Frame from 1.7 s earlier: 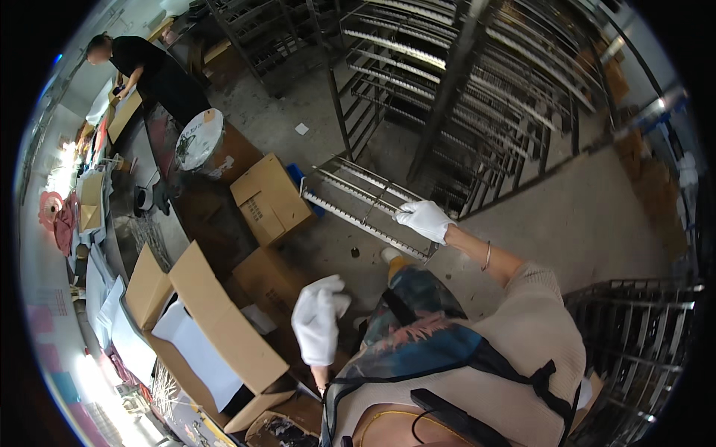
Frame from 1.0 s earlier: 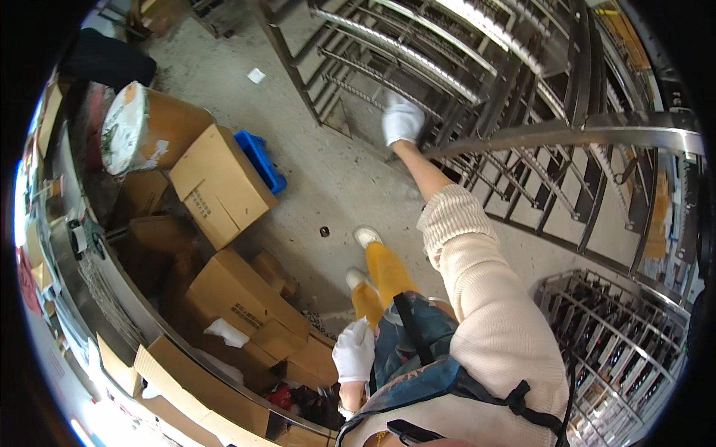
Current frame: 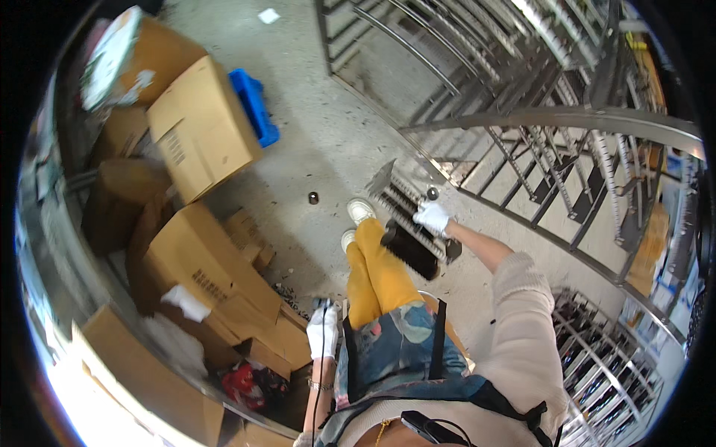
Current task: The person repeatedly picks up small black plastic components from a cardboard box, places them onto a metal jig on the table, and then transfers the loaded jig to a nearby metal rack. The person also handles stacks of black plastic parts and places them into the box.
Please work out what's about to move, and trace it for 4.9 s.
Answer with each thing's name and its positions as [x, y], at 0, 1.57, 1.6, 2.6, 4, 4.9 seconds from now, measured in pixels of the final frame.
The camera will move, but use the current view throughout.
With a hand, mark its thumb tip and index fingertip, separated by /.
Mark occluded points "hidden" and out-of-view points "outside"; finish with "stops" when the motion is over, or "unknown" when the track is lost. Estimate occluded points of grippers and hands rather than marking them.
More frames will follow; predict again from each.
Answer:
metal jig: [412, 221] outside stops
left hand: [330, 306]/[334, 310] outside outside outside outside outside
right hand: [413, 217]/[419, 218] outside outside outside outside outside

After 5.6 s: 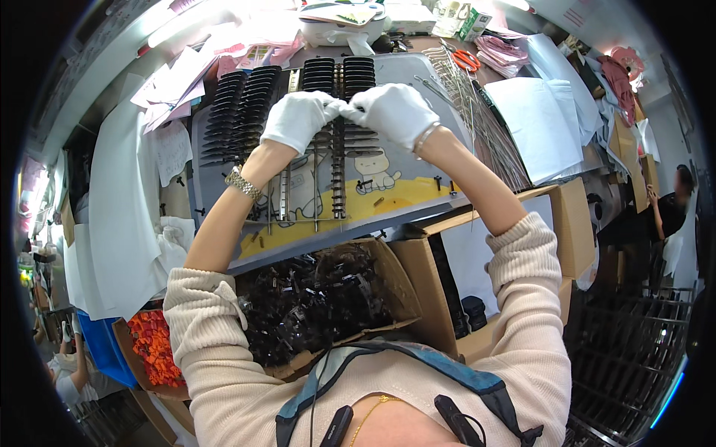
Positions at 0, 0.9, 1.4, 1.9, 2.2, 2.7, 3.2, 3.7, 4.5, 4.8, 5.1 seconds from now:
stack of black plastic lenses: [331, 108] [332, 139] [319, 133] [290, 188] [456, 317] [462, 304] [466, 301] [471, 297] stops
stack of black plastic lenses: [358, 108] [348, 147] [336, 139] [501, 242] [570, 283] [544, 281] hidden hidden hidden [532, 267] hidden
left hand: [341, 105]/[330, 108] [340, 152]/[326, 125] [319, 143]/[326, 122] [313, 168]/[322, 158] [477, 295]/[471, 312] [476, 286]/[465, 284] [489, 291]/[475, 285] [379, 258]/[378, 254] [334, 108]/[333, 104] [344, 121]/[351, 108] [326, 99]/[332, 80]
right hand: [340, 110]/[364, 114] [341, 154]/[346, 127] [345, 144]/[337, 123] [460, 174]/[454, 163] [556, 238]/[545, 236] [513, 263]/[516, 256] [473, 219]/[474, 225] [469, 155]/[479, 143] [345, 116]/[348, 115] [343, 123]/[342, 103] [342, 118]/[347, 112]

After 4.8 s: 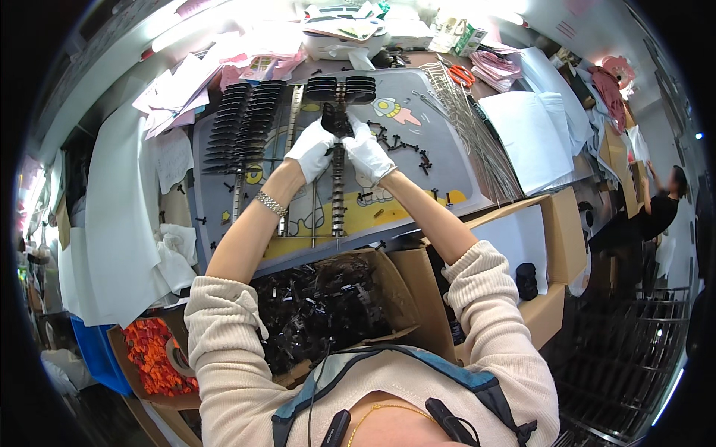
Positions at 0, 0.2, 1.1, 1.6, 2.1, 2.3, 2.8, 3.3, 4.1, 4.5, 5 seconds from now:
stack of black plastic lenses: [330, 118] [329, 108] [325, 53] [336, 90] [335, 93] [339, 90] [264, 86] [216, 133] [237, 141] [245, 161] [239, 158]
stack of black plastic lenses: [343, 122] [347, 121] [365, 53] [344, 87] [349, 91] [348, 87] [373, 75] [219, 149] [218, 155] [226, 174] [219, 170]
left hand: [343, 134]/[349, 122] [325, 113]/[331, 94] [321, 71]/[327, 60] [335, 96]/[336, 91] [331, 99]/[336, 91] [343, 91]/[347, 83] [271, 104]/[279, 87] [224, 129]/[220, 121] [247, 166]/[249, 149] [246, 173]/[244, 144] [255, 169]/[246, 141]
right hand: [341, 137]/[341, 117] [340, 131]/[345, 126] [358, 56]/[359, 52] [346, 99]/[344, 91] [337, 106]/[339, 83] [347, 102]/[341, 88] [372, 80]/[361, 73] [248, 133]/[259, 125] [241, 168]/[254, 146] [252, 167]/[251, 147] [244, 178]/[245, 142]

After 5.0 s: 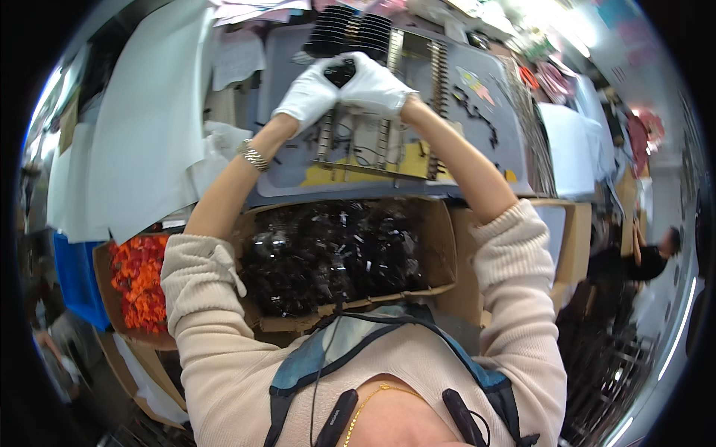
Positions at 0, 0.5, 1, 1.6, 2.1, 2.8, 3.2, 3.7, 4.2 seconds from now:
stack of black plastic lenses: [335, 74] [381, 65] [425, 169] [467, 323] [476, 279] [481, 285] [494, 278] stops
stack of black plastic lenses: [347, 70] hidden hidden [583, 265] [537, 264] [537, 269] [539, 265] [542, 258] [542, 258]
left hand: [348, 90]/[343, 61] [370, 82]/[366, 73] [339, 91]/[338, 85] [485, 303]/[486, 303] [496, 271]/[485, 263] [502, 276]/[490, 266] [439, 165]/[450, 152] [341, 59]/[343, 46] [347, 69]/[353, 63]
right hand: [337, 94]/[343, 61] [371, 80]/[364, 51] [354, 65]/[340, 54] [570, 234]/[567, 219] [518, 265]/[523, 258] [523, 257]/[526, 255] [494, 167]/[492, 154] [376, 62]/[378, 51] [350, 60]/[348, 56]

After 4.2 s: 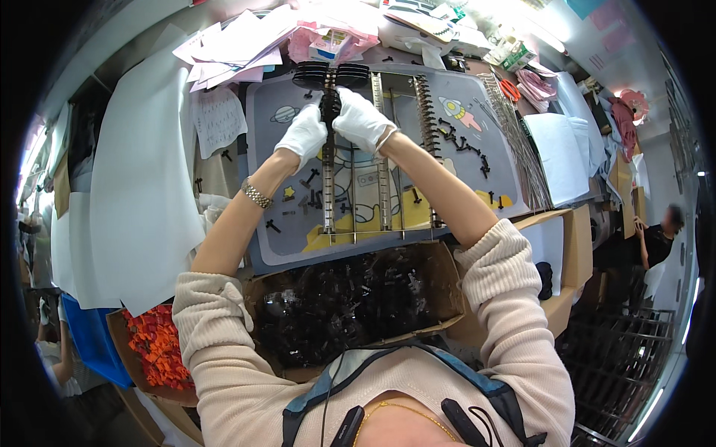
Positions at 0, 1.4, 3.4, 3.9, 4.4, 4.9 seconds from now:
stack of black plastic lenses: [326, 107] [318, 86] [480, 285] [482, 276] hidden hidden
stack of black plastic lenses: [335, 105] [332, 82] [539, 268] [541, 266] [549, 275] hidden
left hand: [323, 118]/[328, 110] [315, 93]/[320, 85] [491, 272]/[486, 273] [493, 260]/[485, 264] [515, 280]/[510, 278] unknown
right hand: [324, 111]/[322, 107] [337, 95]/[329, 83] [525, 259]/[526, 255] [533, 253]/[530, 247] [549, 231]/[546, 226] [406, 162]/[399, 150]

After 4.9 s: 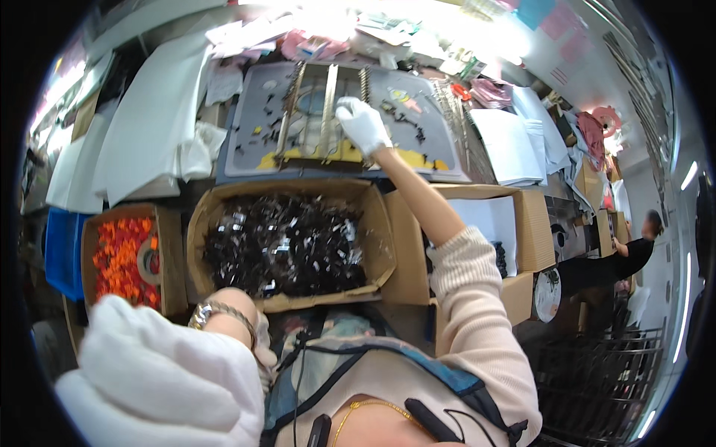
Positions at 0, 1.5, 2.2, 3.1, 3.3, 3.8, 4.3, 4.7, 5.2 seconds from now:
metal jig: [326, 114] [388, 95] [345, 81] [364, 103] [322, 118] [281, 232] [259, 231] [288, 233] [459, 225]
thin metal rods: hidden hidden hidden hidden hidden [508, 192] [458, 205] [446, 93] hidden
right hand: [341, 111]/[341, 108] [396, 148]/[407, 111] [506, 95]/[454, 68] [332, 44]/[342, 39] [385, 51]/[382, 53] [513, 174]/[506, 171] [526, 193]/[516, 195] [450, 74]/[451, 75] [464, 294]/[482, 274]

